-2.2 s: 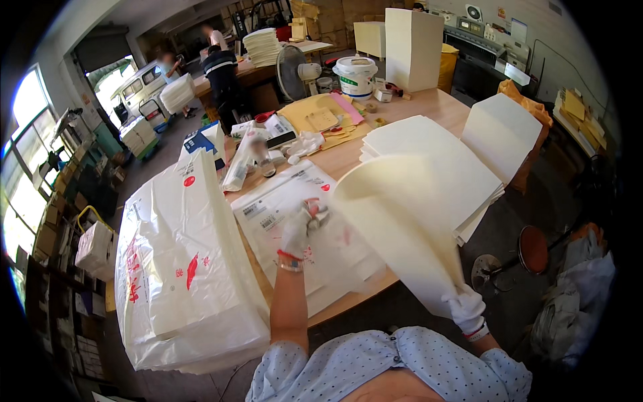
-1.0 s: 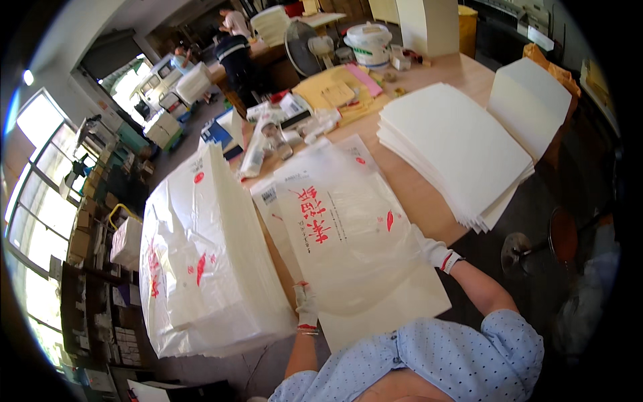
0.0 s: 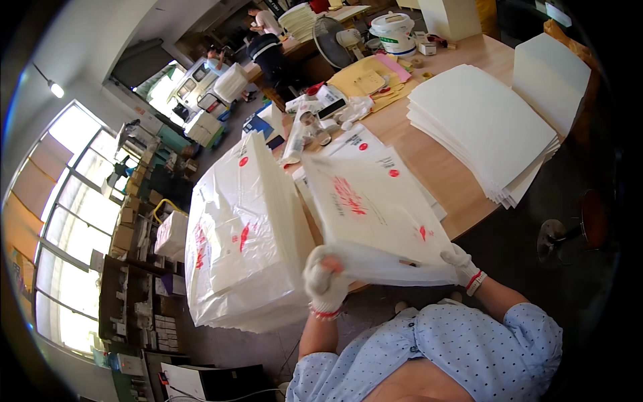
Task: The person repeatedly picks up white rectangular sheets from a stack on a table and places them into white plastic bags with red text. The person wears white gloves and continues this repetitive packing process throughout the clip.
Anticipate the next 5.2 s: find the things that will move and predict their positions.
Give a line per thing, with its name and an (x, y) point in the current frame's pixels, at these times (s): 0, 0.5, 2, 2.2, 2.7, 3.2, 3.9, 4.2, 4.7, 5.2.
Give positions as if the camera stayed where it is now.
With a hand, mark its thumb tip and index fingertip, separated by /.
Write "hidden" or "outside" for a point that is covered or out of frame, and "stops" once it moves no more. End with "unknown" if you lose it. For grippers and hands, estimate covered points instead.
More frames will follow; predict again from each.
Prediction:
white plastic bag with red text: (374, 216) (225, 241) (228, 226) stops
white rectangular sheet: (374, 213) (224, 236) hidden hidden hidden hidden hidden hidden hidden hidden
white plastic bag with red text: (362, 156) (362, 156) (365, 187) (366, 195) (370, 200) (370, 200) (369, 200) (398, 185) (368, 176) (401, 231)
white rectangular sheet: (482, 126) (482, 126) (482, 126) (482, 126) (493, 117) (481, 198) (445, 171) (435, 226) (398, 228) (401, 235)
left hand: (324, 267)/(326, 264) (173, 308)/(171, 304) (340, 192)/(335, 179) (341, 201)/(331, 187) (446, 226)/(453, 217) (452, 247)/(449, 223) (353, 179)/(358, 170) (448, 198)/(450, 180) (377, 222)/(373, 211) (367, 312)/(366, 314)
right hand: (441, 250)/(436, 244) (279, 284)/(275, 285) (372, 225)/(368, 217) (425, 231)/(419, 220) (491, 167)/(490, 160) (505, 215)/(495, 218) (496, 251)/(494, 243) (458, 242)/(461, 236) (442, 183)/(445, 168) (479, 265)/(480, 241)

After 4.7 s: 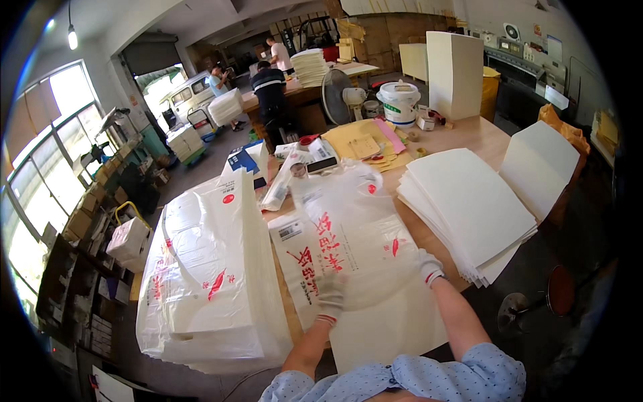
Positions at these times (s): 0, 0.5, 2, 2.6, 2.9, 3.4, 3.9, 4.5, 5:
white plastic bag with red text: (347, 241) (372, 299) (201, 265) stops
white plastic bag with red text: (286, 241) (286, 241) (286, 241) (339, 263) (344, 257) (340, 258) (344, 261) (347, 268) (347, 268)
white rectangular sheet: (469, 203) (469, 203) (469, 203) (469, 203) (469, 203) (469, 203) (469, 203) (478, 204) (454, 282)
left hand: (349, 288)/(347, 277) (329, 372)/(327, 373) (345, 348)/(344, 341) (358, 302)/(352, 302) (350, 289)/(346, 286) (335, 268)/(340, 272) (330, 253)/(328, 237) (430, 302)/(433, 295) (414, 317)/(413, 299)
right hand: (418, 259)/(423, 244) (446, 337)/(450, 316) (378, 346)/(377, 344) (378, 327)/(375, 328) (360, 292)/(357, 296) (355, 277)/(358, 272) (356, 302)/(355, 290) (474, 238)/(479, 235) (482, 292)/(470, 291)

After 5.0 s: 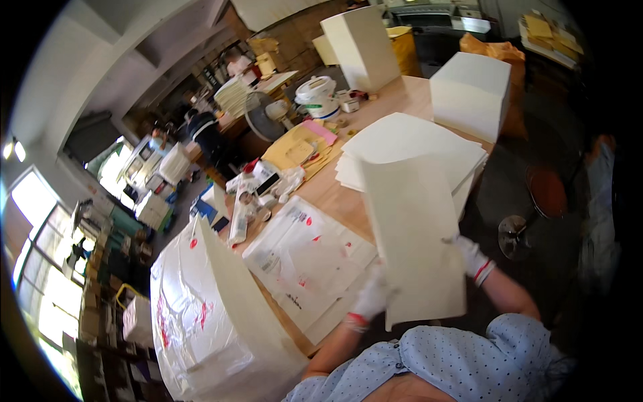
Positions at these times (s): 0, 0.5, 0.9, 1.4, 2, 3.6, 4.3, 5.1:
white plastic bag with red text: (306, 263) (302, 260) (325, 249) (320, 247) (353, 295) (187, 304) stops
white rectangular sheet: (414, 239) (388, 223) (379, 269) (350, 285) (352, 299) hidden hidden hidden
white plastic bag with red text: hidden hidden (282, 271) (282, 271) (282, 271) (312, 265) (310, 261) (310, 253)
left hand: (392, 285)/(385, 269) (292, 249)/(294, 238) (374, 246)/(369, 231) (311, 285)/(306, 279) (347, 377)/(344, 378) (349, 304)/(345, 302) (299, 274)/(303, 273) (295, 269)/(281, 260)
right hand: (453, 236)/(442, 239) (436, 273)/(432, 266) (390, 270)/(391, 266) (377, 225)/(380, 222) (442, 301)/(437, 291) (401, 306)/(398, 305) (349, 279)/(349, 276) (427, 210)/(426, 187)

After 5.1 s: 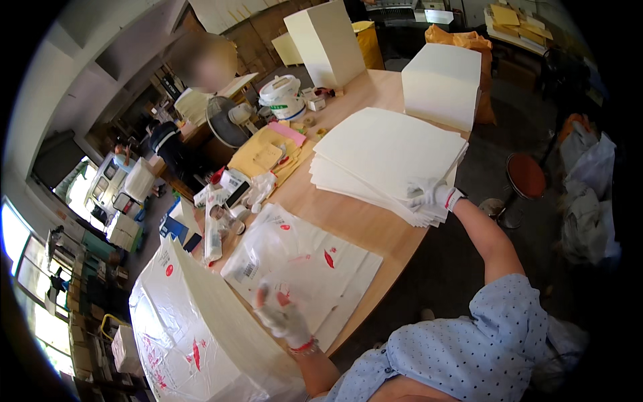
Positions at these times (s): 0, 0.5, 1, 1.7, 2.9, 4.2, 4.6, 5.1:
white plastic bag with red text: (296, 271) (292, 279) (292, 279) (280, 267) (345, 298) (171, 346) stops
white rectangular sheet: (390, 156) (399, 224) (392, 238) (365, 274) (351, 302) (173, 352) hidden hidden
white plastic bag with red text: hidden hidden hidden (273, 314) (273, 314) (273, 314) (292, 282) (290, 272)
left hand: (283, 291)/(266, 285) (369, 277)/(373, 271) (333, 298)/(323, 283) (310, 249)/(309, 234) (358, 382)/(354, 382) (278, 401)/(278, 394) (337, 300)/(333, 302) (300, 289)/(301, 293)
right hand: (410, 207)/(405, 183) (434, 229)/(431, 222) (414, 267)/(409, 260) (399, 277)/(399, 274) (436, 303)/(438, 301) (324, 363)/(320, 362) (400, 307)/(398, 306) (330, 290)/(328, 287)

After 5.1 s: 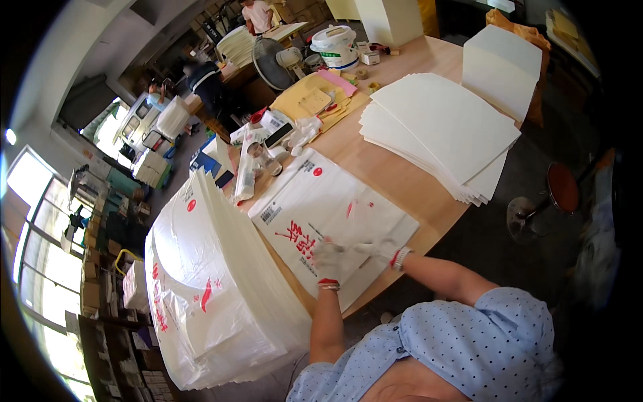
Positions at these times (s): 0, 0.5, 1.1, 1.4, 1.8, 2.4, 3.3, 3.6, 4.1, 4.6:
white plastic bag with red text: (330, 221) (333, 225) (339, 226) (339, 226) (329, 228) (333, 222) (338, 218) (367, 252) (369, 249) (213, 259)
white rectangular sheet: (449, 126) (449, 126) (468, 155) (452, 216) (436, 205) (406, 247) (372, 262) (377, 265) (371, 251) (213, 269)
left hand: (333, 240)/(332, 246) (313, 221)/(302, 211) (410, 226)/(414, 219) (412, 258)/(408, 242) (358, 240)/(338, 224) (343, 195)/(344, 186) (321, 284)/(314, 278) (356, 338)/(352, 336) (356, 333)/(358, 334) (157, 384)/(162, 378)
right hand: (364, 247)/(362, 244) (360, 262)/(356, 249) (442, 214)/(442, 208) (492, 208)/(486, 209) (450, 235)/(450, 227) (449, 260)/(449, 257) (413, 218)/(413, 207) (458, 261)/(459, 256) (463, 258)/(464, 259) (331, 266)/(318, 263)

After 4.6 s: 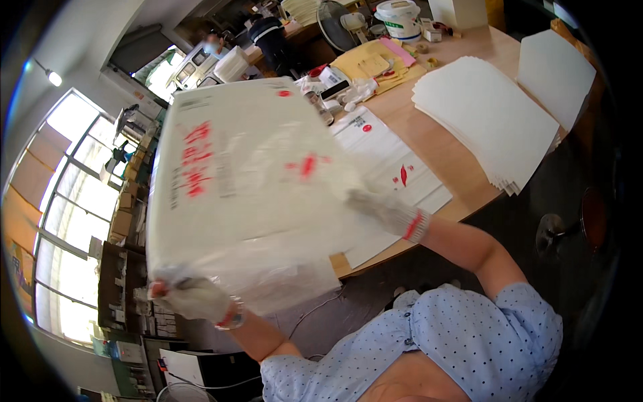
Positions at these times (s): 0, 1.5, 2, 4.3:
white plastic bag with red text: (251, 176) (223, 207) stops
white plastic bag with red text: (387, 171) (369, 181) (370, 181) (408, 162)
white rectangular sheet: (487, 116) (487, 116) (487, 116) (447, 207)
left hand: (162, 284)/(169, 280) (386, 204)/(383, 209) (358, 176)/(359, 173) (449, 182)/(452, 163)
right hand: (358, 202)/(347, 199) (390, 206)/(386, 210) (408, 209)/(409, 200) (456, 219)/(457, 209)

